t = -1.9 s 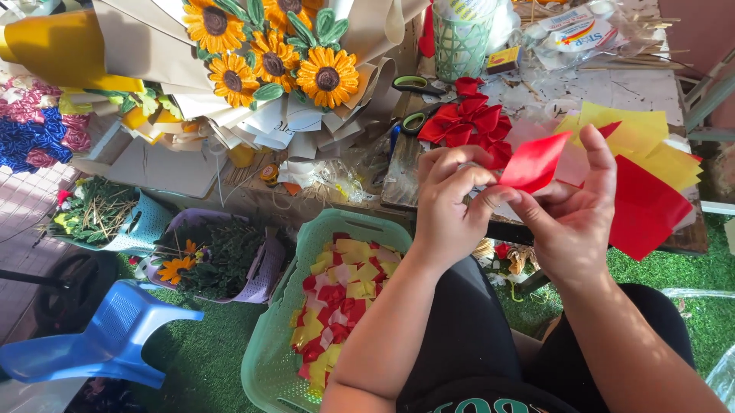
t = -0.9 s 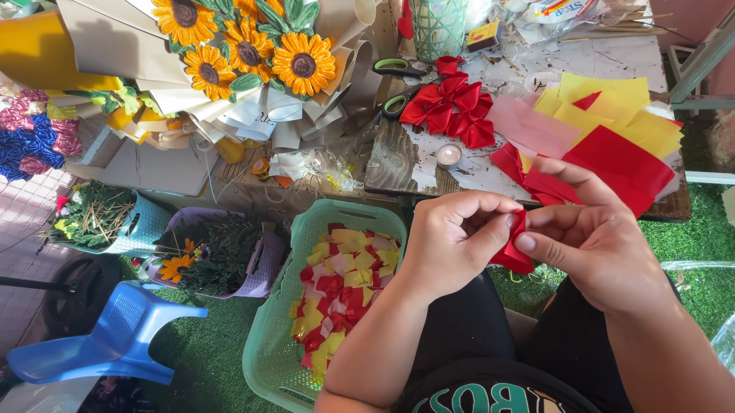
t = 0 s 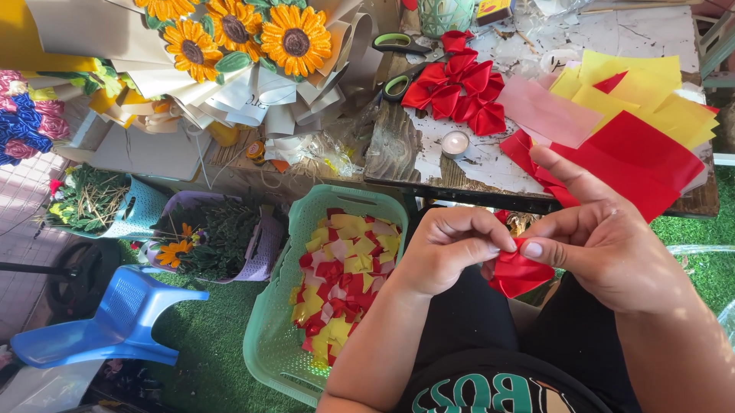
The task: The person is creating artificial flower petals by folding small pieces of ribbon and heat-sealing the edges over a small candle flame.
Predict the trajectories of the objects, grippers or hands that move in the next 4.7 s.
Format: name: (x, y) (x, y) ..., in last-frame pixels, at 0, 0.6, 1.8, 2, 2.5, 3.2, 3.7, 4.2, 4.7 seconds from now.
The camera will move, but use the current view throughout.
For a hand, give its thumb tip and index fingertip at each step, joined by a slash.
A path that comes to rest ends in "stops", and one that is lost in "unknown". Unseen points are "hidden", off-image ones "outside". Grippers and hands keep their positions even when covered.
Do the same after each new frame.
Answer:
red ribbon piece: (519, 271) (502, 232) (466, 150) (466, 152) (469, 160) (477, 153) (492, 216) (545, 223) hidden
left hand: (499, 241)/(508, 246) (486, 221)/(491, 207) (408, 150)/(409, 145) (410, 151)/(412, 145) (411, 152)/(413, 146) (419, 153)/(420, 144) (485, 222)/(481, 190) (536, 230)/(532, 186) (531, 149)/(533, 119)
right hand: (526, 249)/(532, 149) (510, 219)/(535, 148) (468, 129)/(502, 93) (465, 133)/(500, 95) (466, 141)/(501, 94) (480, 130)/(522, 91) (500, 204)/(564, 163) (558, 219)/(634, 184) (645, 203)/(681, 184)

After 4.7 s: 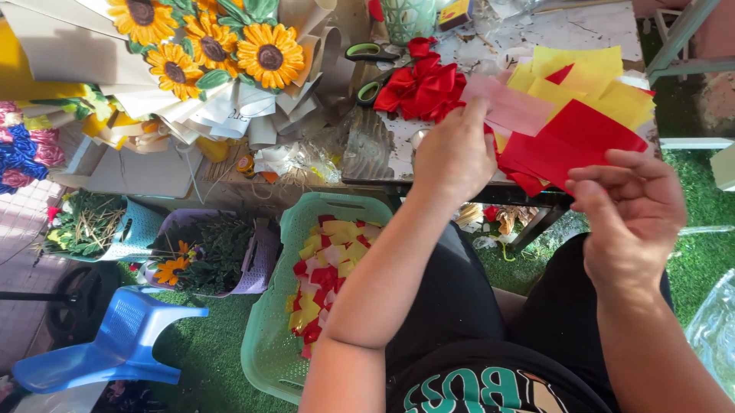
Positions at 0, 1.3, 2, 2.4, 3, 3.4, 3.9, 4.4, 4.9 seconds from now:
red ribbon piece: hidden (493, 224) (515, 212) (518, 195) (487, 199) (470, 165) (445, 107) (438, 110) (430, 117)
left hand: (485, 140)/(485, 112) (456, 180)/(483, 163) (486, 225)/(482, 224) (479, 232)/(493, 233) (465, 227)/(451, 204) (438, 188)/(417, 153) (378, 122)/(356, 100) (384, 125)/(367, 103) (383, 126)/(369, 104)
right hand: (583, 180)/(610, 159) (495, 213)/(499, 202) (495, 228)/(520, 179) (503, 221)/(536, 179) (475, 230)/(491, 171) (458, 186)/(480, 136) (436, 139)/(469, 91) (427, 136)/(460, 95) (424, 145)/(453, 98)

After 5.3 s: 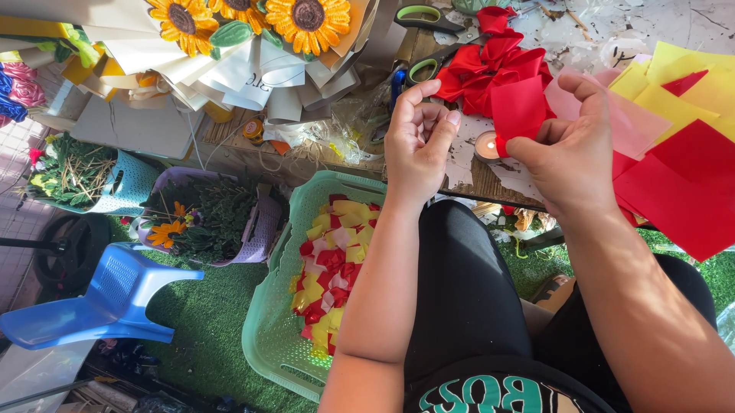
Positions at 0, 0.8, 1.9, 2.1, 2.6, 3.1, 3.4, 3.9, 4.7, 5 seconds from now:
red ribbon piece: (518, 110) (525, 105) (658, 236) (648, 297) (631, 317) (615, 336) (608, 334) (553, 238) (512, 152) (511, 155)
left hand: (454, 116)/(439, 85) (456, 116)/(444, 89) (660, 253)/(655, 171) (641, 272)/(639, 244) (642, 300)/(652, 275) (592, 303)/(611, 308) (594, 311)/(608, 303) (535, 225)/(516, 172) (457, 129)/(441, 99) (459, 131)/(443, 99)
right hand: (505, 144)/(554, 82) (505, 135)/(560, 82) (609, 277)/(692, 149) (700, 322)/(714, 184) (636, 296)/(652, 200) (628, 305)/(628, 185) (616, 299)/(622, 181) (565, 215)/(632, 140) (518, 130)/(565, 79) (515, 134)/(563, 80)

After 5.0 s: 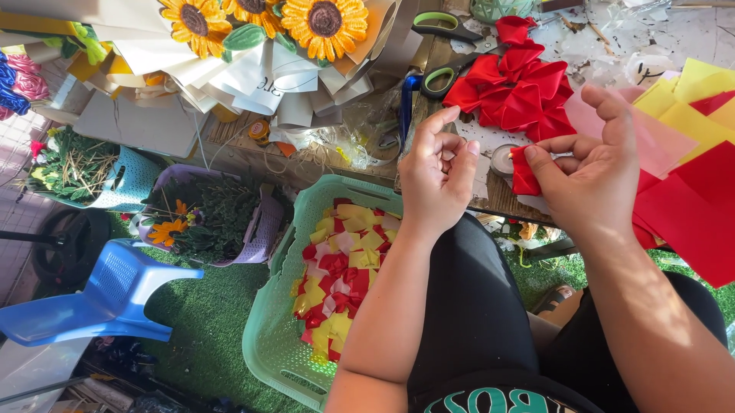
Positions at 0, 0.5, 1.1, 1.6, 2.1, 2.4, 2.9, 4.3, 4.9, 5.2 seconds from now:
red ribbon piece: (524, 171) (528, 180) (568, 251) (665, 263) hidden hidden hidden hidden hidden hidden
red ribbon piece: (689, 223) (689, 223) (689, 223) (689, 223) (689, 223) (689, 223) (717, 219) outside (730, 264) (709, 259)
left hand: (473, 145)/(457, 112) (475, 147)/(460, 115) (566, 225)/(556, 218) (655, 267)/(638, 210) (655, 178)/(652, 157) (725, 210)/(688, 159) (687, 188)/(672, 167) (700, 314)/(695, 304) (649, 296)/(694, 313) (654, 296)/(647, 290)
right hand: (529, 150)/(580, 98) (530, 157)/(576, 108) (580, 221)/(670, 182) (684, 272)/outside outside outside outside outside (680, 284)/outside (665, 286)/outside

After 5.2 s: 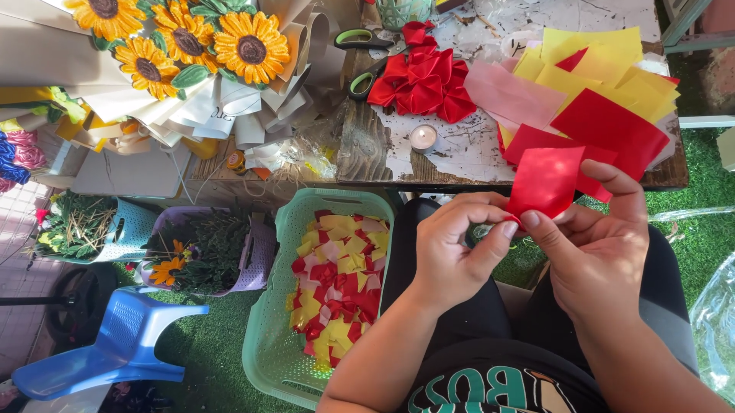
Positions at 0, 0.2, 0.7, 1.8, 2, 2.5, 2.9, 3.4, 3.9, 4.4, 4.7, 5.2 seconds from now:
red ribbon piece: (543, 185) (531, 186) (488, 147) (439, 105) (439, 108) (439, 112) (441, 105) (445, 96) (510, 130) (529, 198) (556, 272) (530, 276)
left hand: (511, 223)/(508, 220) (501, 223)/(495, 214) (449, 186)/(421, 161) (371, 126)/(350, 107) (371, 125)/(350, 106) (372, 125)/(352, 106) (374, 126)/(358, 106) (421, 144)/(406, 106) (468, 174)/(462, 138) (510, 224)/(502, 163) (542, 259)/(551, 237) (525, 270)/(537, 246)
right hand: (530, 216)/(582, 170) (517, 219)/(569, 170) (475, 184)/(518, 121) (428, 128)/(478, 75) (427, 133)/(476, 75) (428, 138)/(471, 76) (427, 131)/(475, 75) (432, 127)/(486, 68) (493, 182)/(543, 93) (523, 257)/(578, 130) (626, 225)/(565, 165) (533, 251)/(543, 163)

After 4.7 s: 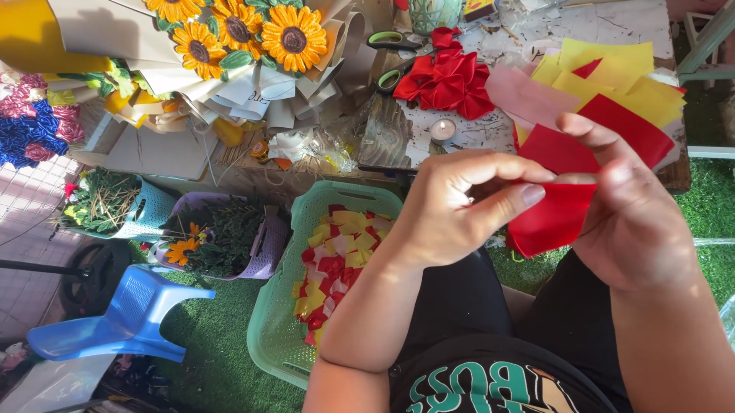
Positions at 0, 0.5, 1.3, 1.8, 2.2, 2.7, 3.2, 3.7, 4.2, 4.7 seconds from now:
red ribbon piece: (551, 218) (528, 228) (515, 210) (475, 158) (458, 131) (451, 135) (451, 139) (455, 144) (475, 179) (500, 83)
left hand: (538, 193)/(547, 175) (523, 207)/(535, 190) (493, 195)/(498, 191) (423, 126)/(422, 120) (394, 108)/(393, 100) (395, 109)/(393, 102) (397, 111)/(393, 103) (396, 107)/(396, 101) (468, 156)/(472, 161) (484, 81)/(471, 39)
right hand: (612, 168)/(566, 127) (533, 206)/(548, 131) (519, 183)/(540, 113) (468, 138)/(505, 82) (453, 111)/(481, 69) (446, 117)/(472, 69) (445, 119)/(474, 67) (450, 122)/(485, 67) (483, 160)/(548, 90) (598, 145)/(656, 96)

